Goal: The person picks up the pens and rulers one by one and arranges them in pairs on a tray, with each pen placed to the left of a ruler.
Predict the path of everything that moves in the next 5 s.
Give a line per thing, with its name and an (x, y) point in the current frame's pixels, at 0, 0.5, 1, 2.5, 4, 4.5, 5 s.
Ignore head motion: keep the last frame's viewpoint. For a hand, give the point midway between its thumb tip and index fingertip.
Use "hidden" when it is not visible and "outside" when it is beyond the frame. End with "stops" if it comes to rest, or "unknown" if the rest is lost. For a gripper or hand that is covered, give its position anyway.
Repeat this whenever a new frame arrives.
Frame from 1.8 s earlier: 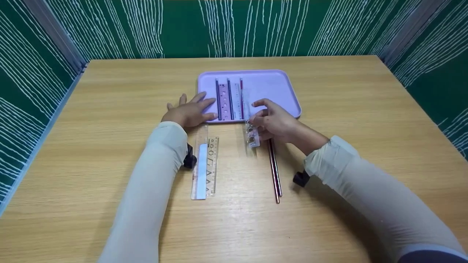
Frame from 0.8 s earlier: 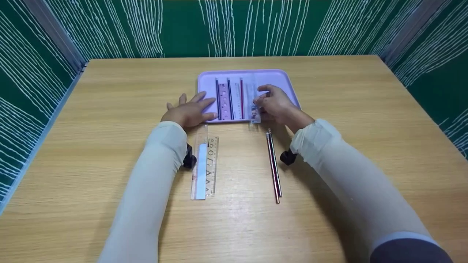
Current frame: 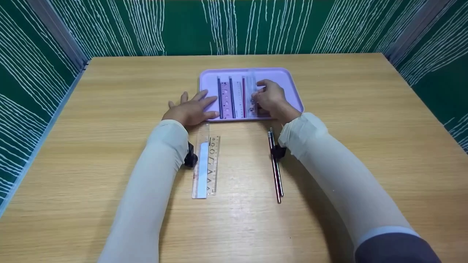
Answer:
right hand: (264, 88) (263, 91) (261, 93) (273, 92) (283, 119) (284, 127) (283, 135)

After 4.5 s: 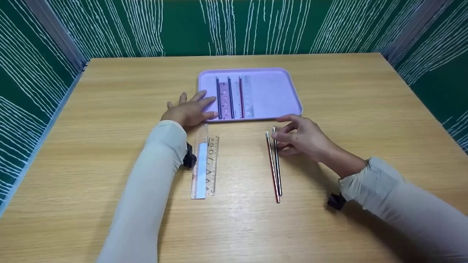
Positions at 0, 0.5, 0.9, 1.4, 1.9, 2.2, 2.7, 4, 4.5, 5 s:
blue striped pencil: (278, 161) (278, 161) (276, 162) (276, 161) (279, 157) (281, 155) (279, 142) (264, 116) (264, 101) (263, 92)
right hand: (283, 127) (282, 135) (281, 142) (281, 143) (284, 140) (286, 141) (285, 129) (273, 113) (272, 97) (272, 89)

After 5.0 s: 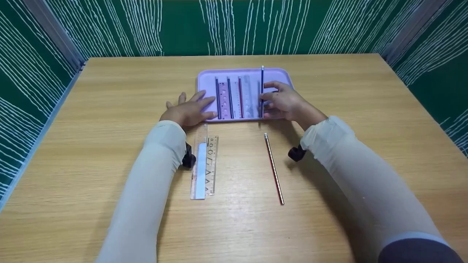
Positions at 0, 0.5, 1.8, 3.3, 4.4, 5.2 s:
blue striped pencil: (263, 92) (258, 90) (253, 96) stops
clear ruler with light blue label: (200, 161) (200, 161) (200, 161) (200, 161) (203, 161) (211, 161)
right hand: (271, 89) (268, 87) (265, 100) (232, 124) (221, 142) (222, 150)

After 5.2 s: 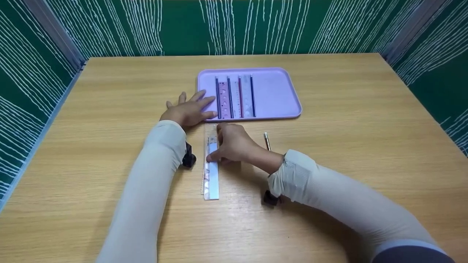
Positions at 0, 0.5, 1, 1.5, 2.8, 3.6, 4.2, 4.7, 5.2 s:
clear ruler with light blue label: (211, 161) (212, 161) (210, 162) (209, 161) (219, 158) (230, 145) (248, 114) (261, 103) (266, 98)
right hand: (222, 150) (222, 151) (221, 153) (222, 151) (229, 145) (240, 135) (259, 112) (272, 100) (277, 94)

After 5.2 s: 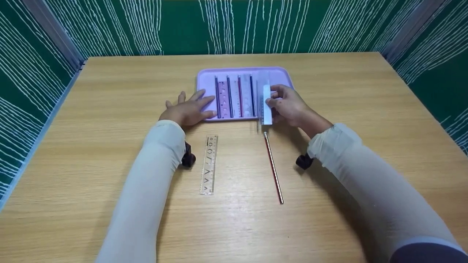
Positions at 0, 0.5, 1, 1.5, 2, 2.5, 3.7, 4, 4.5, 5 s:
right hand: (277, 93) (276, 88) (278, 84) (274, 90) (274, 93) (273, 94) (281, 90) (279, 98) (275, 124) (277, 137)

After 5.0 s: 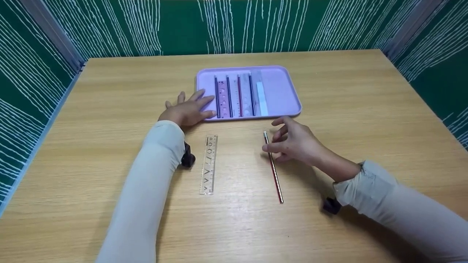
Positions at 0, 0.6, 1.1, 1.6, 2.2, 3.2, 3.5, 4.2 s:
red striped pencil: (273, 167) (273, 167) (277, 166) (279, 161) (279, 156) (276, 140) (277, 133) (280, 113)
right hand: (277, 136) (279, 148) (282, 147) (283, 145) (283, 144) (283, 135) (284, 128) (287, 108)

